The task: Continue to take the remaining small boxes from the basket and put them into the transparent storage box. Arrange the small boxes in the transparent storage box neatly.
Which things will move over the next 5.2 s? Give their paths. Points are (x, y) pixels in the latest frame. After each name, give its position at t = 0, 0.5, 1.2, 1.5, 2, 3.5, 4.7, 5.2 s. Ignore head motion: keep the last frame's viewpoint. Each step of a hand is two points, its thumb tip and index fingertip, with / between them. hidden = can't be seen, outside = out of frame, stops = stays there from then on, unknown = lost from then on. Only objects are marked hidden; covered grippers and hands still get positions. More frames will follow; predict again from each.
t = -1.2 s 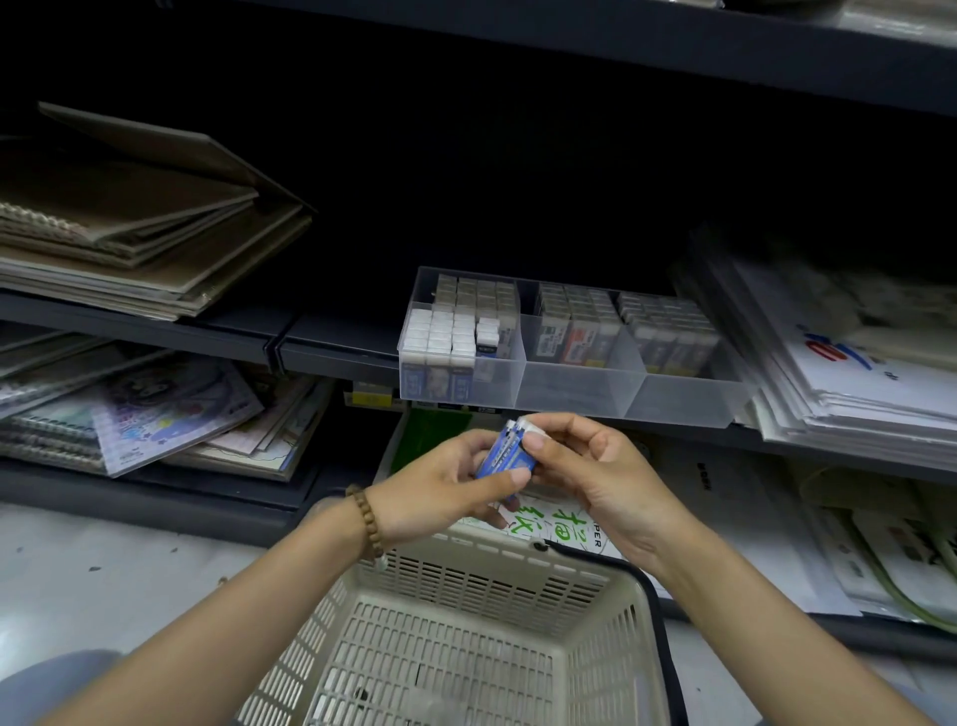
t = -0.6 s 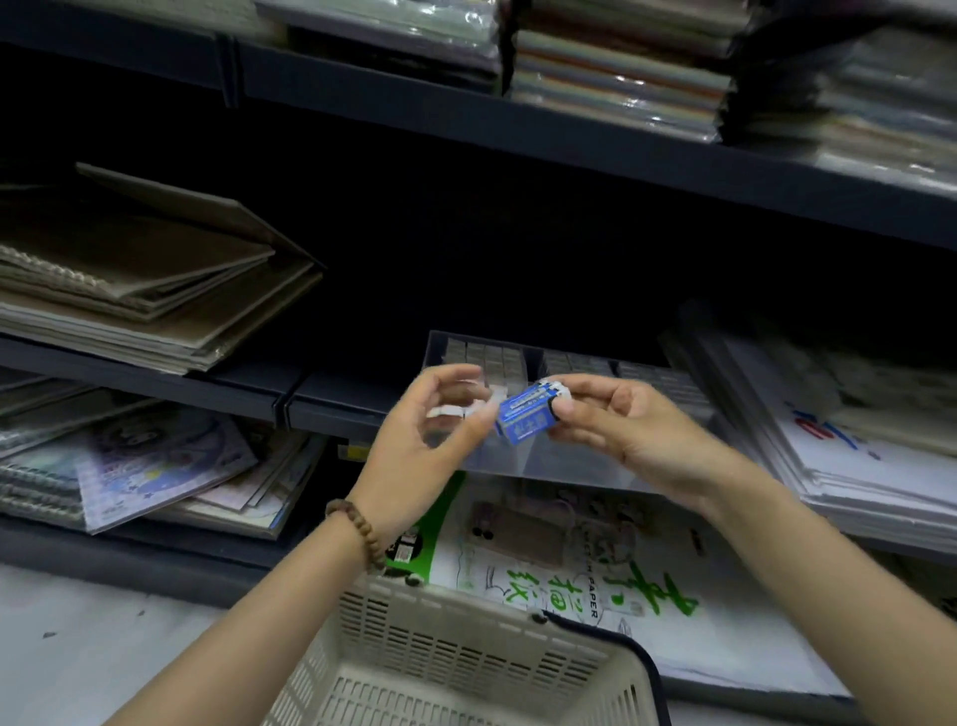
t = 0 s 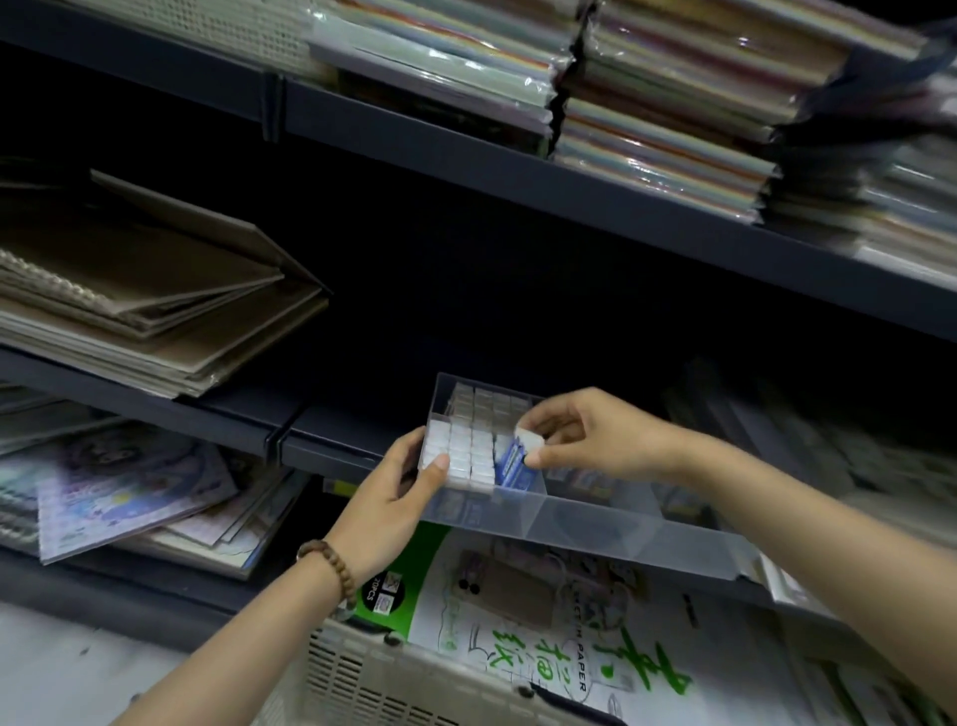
small blue and white boxes: (519, 461) (508, 491) hidden hidden hidden hidden hidden hidden
transparent three-compartment storage box: (586, 485) (586, 485) (586, 485) (586, 485) (575, 470) (551, 464) (490, 449) (499, 469)
left hand: (445, 456)/(441, 418) (444, 457)/(434, 419) (444, 466)/(434, 422) (443, 467)/(434, 425) (468, 383)/(440, 362) (512, 419)/(457, 389) (407, 406)/(333, 377) (415, 464)/(324, 435)
right hand: (520, 460)/(512, 434) (500, 472)/(516, 455) (455, 460)/(496, 458) (462, 444)/(504, 441) (579, 533)/(671, 487) (631, 525)/(682, 513) (641, 493)/(623, 455) (644, 466)/(655, 457)

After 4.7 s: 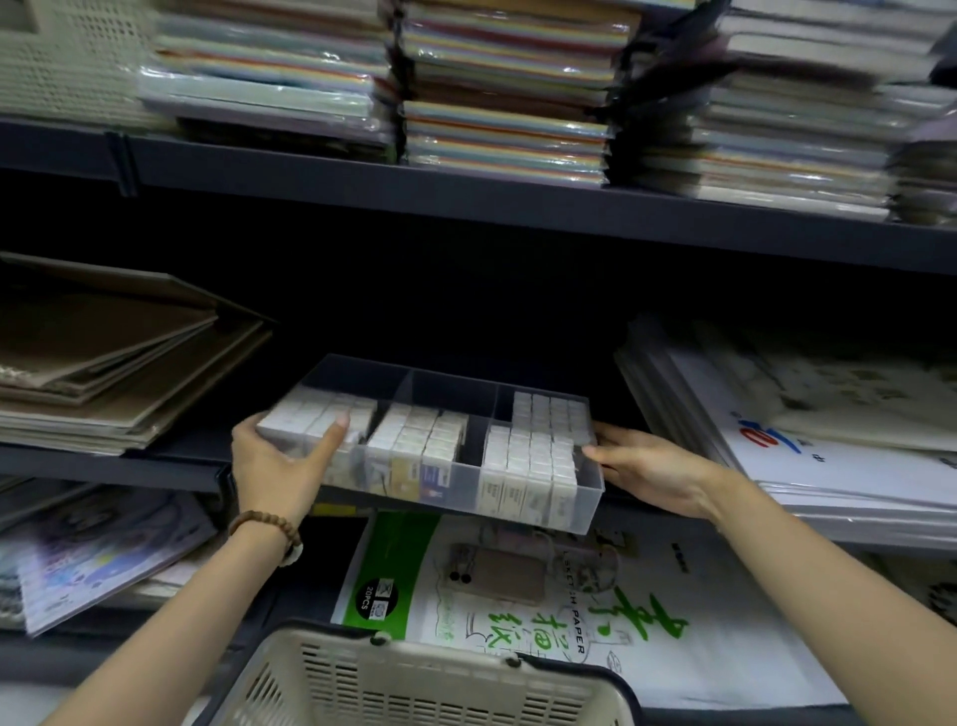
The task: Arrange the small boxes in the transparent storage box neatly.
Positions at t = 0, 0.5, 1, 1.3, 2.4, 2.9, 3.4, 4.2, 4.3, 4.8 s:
left hand: (342, 418)/(270, 404) (347, 471)/(264, 461) (358, 495)/(269, 449) (375, 477)/(285, 440) (359, 477)/(283, 430) (311, 436)/(284, 409) (391, 507)/(389, 428) (329, 483)/(303, 424) stops
right hand: (579, 455)/(565, 423) (574, 430)/(591, 419) (533, 468)/(569, 458) (536, 435)/(568, 445) (425, 442)/(456, 445) (408, 386)/(431, 381) (390, 407)/(397, 426) (306, 460)/(369, 451) (308, 452)/(373, 446) (344, 431)/(385, 439)

